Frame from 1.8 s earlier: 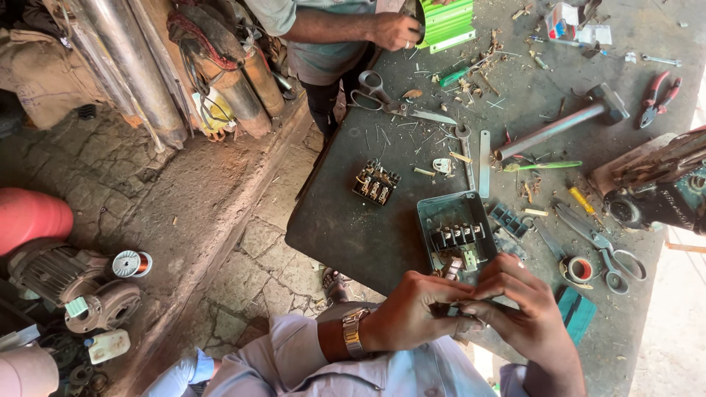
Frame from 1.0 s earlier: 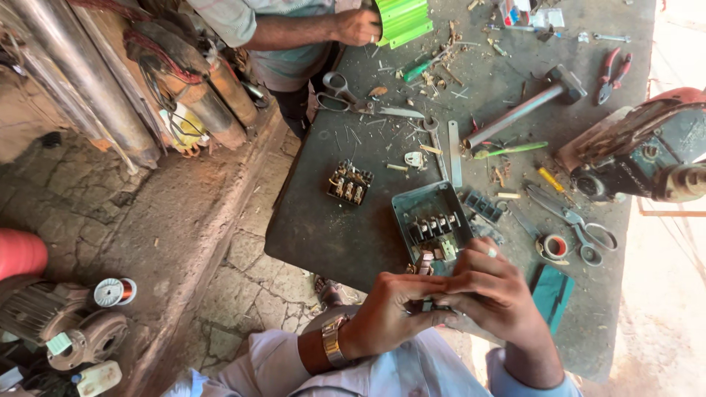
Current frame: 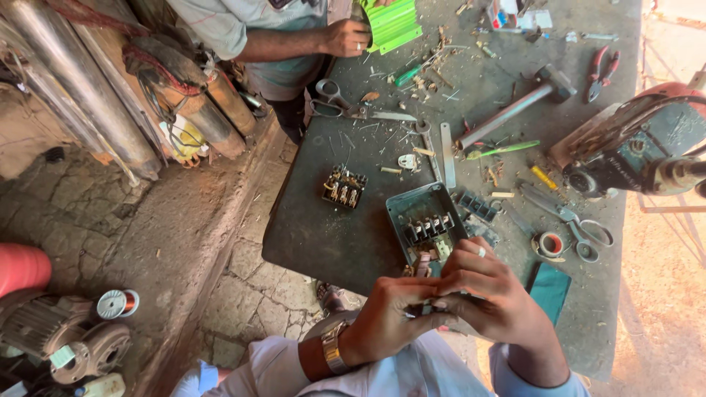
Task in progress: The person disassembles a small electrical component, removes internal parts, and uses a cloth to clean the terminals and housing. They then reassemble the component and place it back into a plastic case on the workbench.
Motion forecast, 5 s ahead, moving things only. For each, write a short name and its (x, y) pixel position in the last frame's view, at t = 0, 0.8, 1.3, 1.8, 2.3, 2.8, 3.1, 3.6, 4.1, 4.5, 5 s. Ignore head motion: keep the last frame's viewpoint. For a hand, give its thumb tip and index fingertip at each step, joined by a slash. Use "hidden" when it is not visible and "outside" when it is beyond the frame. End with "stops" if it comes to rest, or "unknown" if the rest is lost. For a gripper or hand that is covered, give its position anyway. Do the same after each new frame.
right hand: (433, 305)/(437, 298) (434, 304)/(439, 296) (422, 309)/(426, 298) (418, 303)/(435, 291) (417, 306)/(434, 299) (420, 308)/(431, 297) (424, 309)/(425, 296) (432, 302)/(426, 288) (444, 304)/(440, 298) (431, 305)/(431, 294) (430, 303)/(429, 294)

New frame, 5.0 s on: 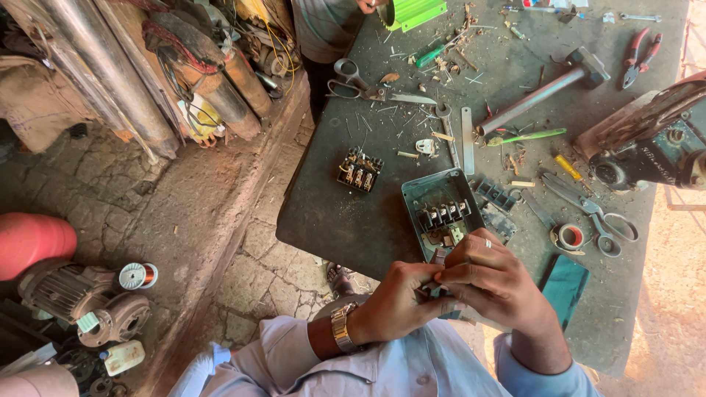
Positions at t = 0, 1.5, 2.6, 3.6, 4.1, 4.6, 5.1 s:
left hand: (462, 307)/(451, 294) (461, 306)/(452, 291) (464, 306)/(454, 291) (464, 308)/(461, 280) (462, 303)/(461, 285) (458, 300)/(453, 286) (453, 304)/(448, 288)
right hand: (444, 289)/(444, 279) (444, 290)/(447, 278) (443, 291)/(447, 282) (445, 292)/(461, 283) (445, 285)/(459, 276) (437, 288)/(442, 281) (432, 288)/(443, 279)

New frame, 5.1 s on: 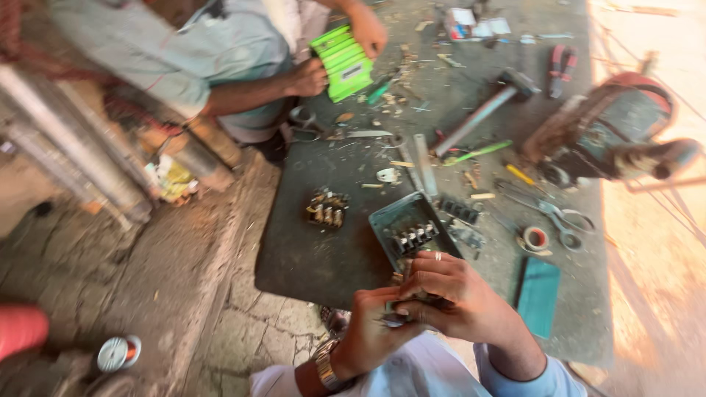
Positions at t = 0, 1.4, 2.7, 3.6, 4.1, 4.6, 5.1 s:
black electrical contact block: (396, 313) (393, 312) (386, 301) (398, 300) (390, 303) (397, 284) (389, 297)
small piece of abrasive cloth: hidden hidden hidden hidden hidden (455, 279) (431, 285)
left hand: (427, 323)/(419, 309) (427, 312)/(424, 294) (413, 304)/(413, 283) (424, 306)/(421, 291) (425, 310)/(422, 295) (410, 297)/(407, 266) (416, 306)/(414, 286)
right hand: (399, 313)/(408, 303) (409, 302)/(409, 296) (398, 292)/(402, 279) (408, 300)/(410, 287) (404, 303)/(405, 288) (457, 275)/(457, 266) (403, 296)/(405, 285)

